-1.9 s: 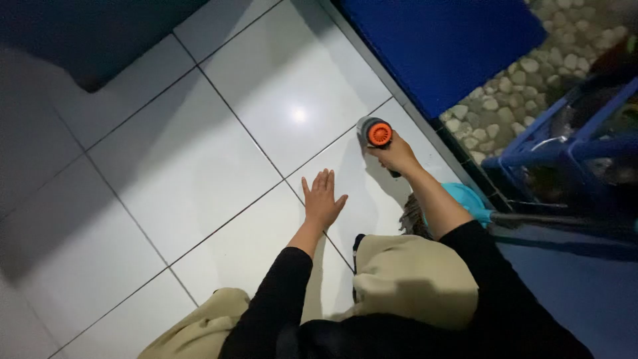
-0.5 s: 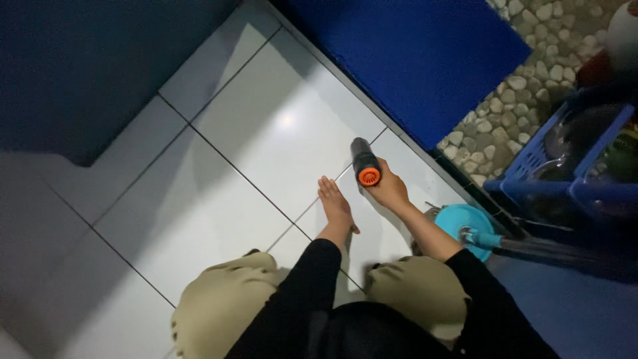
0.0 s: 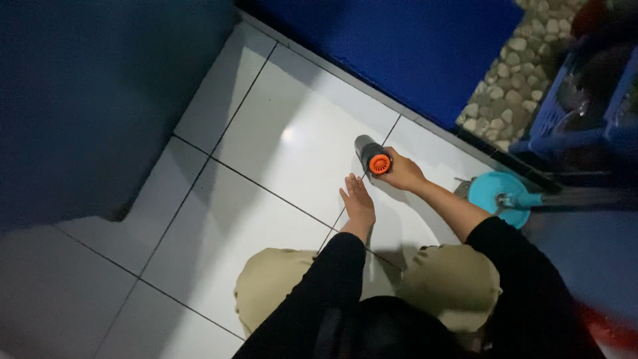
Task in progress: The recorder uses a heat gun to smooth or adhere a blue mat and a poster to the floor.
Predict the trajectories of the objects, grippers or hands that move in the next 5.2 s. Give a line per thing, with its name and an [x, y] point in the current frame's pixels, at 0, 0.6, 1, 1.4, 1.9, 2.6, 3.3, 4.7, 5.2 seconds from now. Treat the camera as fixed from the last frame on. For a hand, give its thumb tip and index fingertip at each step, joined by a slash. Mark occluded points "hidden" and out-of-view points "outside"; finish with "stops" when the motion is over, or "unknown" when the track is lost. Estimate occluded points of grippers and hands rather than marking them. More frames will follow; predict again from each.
black and orange handheld heat gun: [374, 157] [351, 170] [359, 151] [372, 139] [364, 118] [346, 101] [337, 87] [312, 134] [300, 146]
left hand: [365, 198]/[358, 176] [369, 201]/[357, 181] [358, 188]/[350, 163] [361, 183]/[352, 162] [351, 175]/[355, 163] [346, 173]/[346, 169] [345, 170]/[339, 172] [340, 167]/[334, 162] [326, 171]/[319, 165]
right hand: [372, 176]/[382, 150] [356, 188]/[361, 157] [370, 166]/[370, 138] [377, 160]/[381, 129] [368, 139]/[373, 111] [346, 122]/[352, 104] [338, 108]/[341, 96] [324, 151]/[318, 134] [316, 164]/[310, 140]

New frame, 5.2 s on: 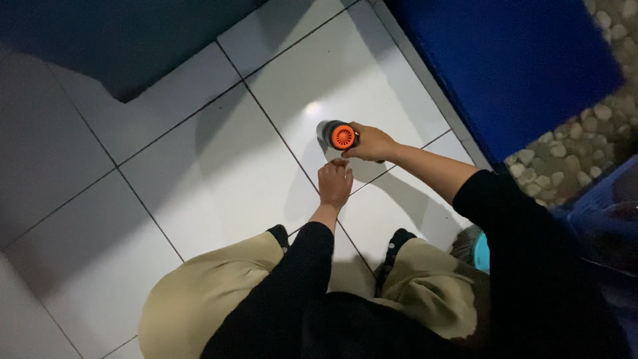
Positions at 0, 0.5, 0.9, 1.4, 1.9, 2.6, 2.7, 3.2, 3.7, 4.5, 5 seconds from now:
black and orange handheld heat gun: [338, 135] [323, 130] [326, 127] [348, 125] [366, 129] [384, 132] [386, 134] [396, 129] [394, 123] [390, 115] [387, 102]
left hand: [350, 171]/[346, 162] [344, 170]/[336, 160] [345, 171]/[336, 160] [346, 172]/[335, 159] [358, 180]/[353, 165] [362, 178]/[358, 161] [363, 179]/[360, 163] [363, 179]/[360, 162] [365, 179]/[358, 159] stops
right hand: [346, 160]/[350, 133] [328, 155]/[333, 128] [331, 152]/[337, 122] [349, 150]/[357, 127] [371, 154]/[373, 128] [388, 157]/[396, 127] [389, 159]/[396, 130] [398, 155]/[408, 128] [392, 149]/[404, 123] [386, 142]/[398, 115] [383, 129]/[394, 105]

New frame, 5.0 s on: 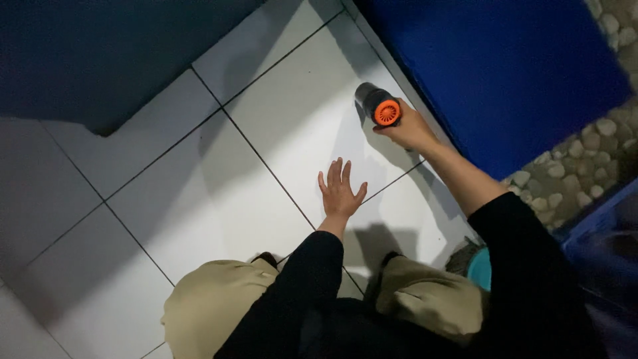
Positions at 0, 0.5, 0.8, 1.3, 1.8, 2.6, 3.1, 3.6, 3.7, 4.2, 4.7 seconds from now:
black and orange handheld heat gun: [379, 105] [354, 102] [343, 97] [320, 99] [309, 105] [297, 124] [321, 95] [343, 84] [349, 77] [366, 79] [376, 84]
left hand: [365, 184]/[348, 162] [365, 182]/[349, 159] [363, 181]/[348, 158] [365, 182]/[350, 160] [369, 182]/[353, 160] [369, 183]/[355, 160] [369, 181]/[354, 160] [367, 184]/[350, 161] [366, 182]/[349, 159] [356, 177]/[340, 155] [353, 167]/[336, 145]
right hand: [376, 133]/[387, 107] [355, 130]/[359, 101] [346, 123]/[348, 98] [327, 125]/[329, 98] [319, 131]/[322, 107] [308, 146]/[303, 116] [323, 119]/[327, 91] [342, 110]/[354, 76] [345, 103]/[356, 70] [364, 105]/[379, 72] [368, 110]/[392, 75]

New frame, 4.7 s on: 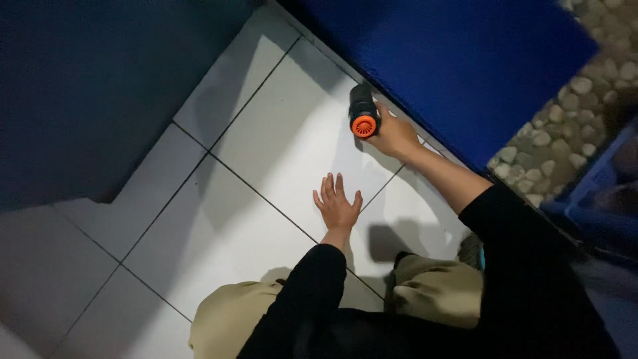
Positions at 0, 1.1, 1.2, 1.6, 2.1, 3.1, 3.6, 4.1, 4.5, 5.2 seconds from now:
black and orange handheld heat gun: [363, 112] [405, 150] [408, 154] [410, 176] [423, 196] [386, 153] [463, 179] [481, 170] [469, 183] [493, 140]
left hand: [359, 193]/[338, 175] [363, 189]/[347, 169] [369, 192]/[355, 173] [377, 217]/[369, 191] [374, 229]/[369, 203] [373, 221]/[367, 191] [377, 216]/[369, 187] [437, 198]/[445, 161] [431, 188]/[449, 157] [449, 160]/[458, 141]
right hand: [361, 139]/[377, 99] [398, 176]/[417, 141] [402, 178]/[424, 144] [400, 200]/[424, 170] [411, 221]/[440, 191] [385, 180]/[401, 143] [445, 205]/[476, 173] [461, 189]/[469, 185] [450, 204]/[487, 182] [474, 155]/[486, 151]

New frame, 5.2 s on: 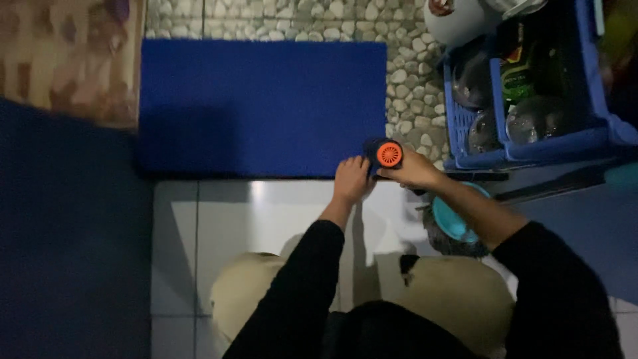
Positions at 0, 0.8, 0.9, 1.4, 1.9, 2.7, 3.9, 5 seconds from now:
black and orange handheld heat gun: [383, 154] [383, 121] [381, 119] [376, 133] [363, 140] [383, 149] [355, 152] [341, 140]
left hand: [373, 179]/[367, 162] [368, 177]/[362, 156] [364, 179]/[362, 157] [364, 188]/[356, 165] [361, 188]/[356, 166] stops
right hand: [378, 174]/[387, 161] [383, 142]/[388, 114] [381, 141]/[383, 115] [380, 155]/[380, 125] [369, 161]/[367, 125] [391, 170]/[386, 138] [361, 173]/[358, 136] [349, 162]/[346, 125]

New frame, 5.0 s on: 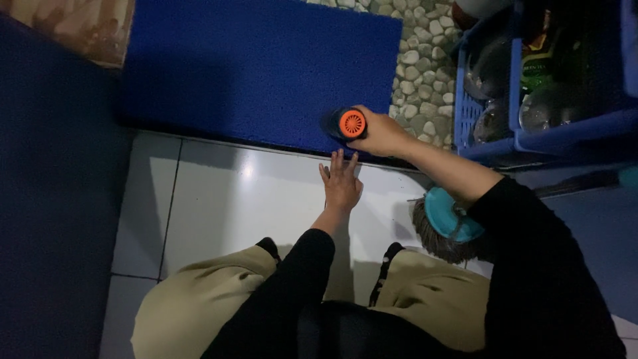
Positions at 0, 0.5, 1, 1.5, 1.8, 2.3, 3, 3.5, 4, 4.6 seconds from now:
black and orange handheld heat gun: [346, 124] [333, 122] [331, 123] [354, 126] [373, 119] [383, 122] [371, 120] [362, 112] [356, 102] [370, 95]
right hand: [351, 147]/[354, 108] [336, 144]/[339, 106] [336, 145]/[338, 108] [358, 148]/[360, 114] [376, 143]/[381, 111] [389, 144]/[397, 104] [372, 141]/[380, 106] [360, 135]/[370, 102] [352, 124]/[366, 93] [365, 117]/[377, 89]

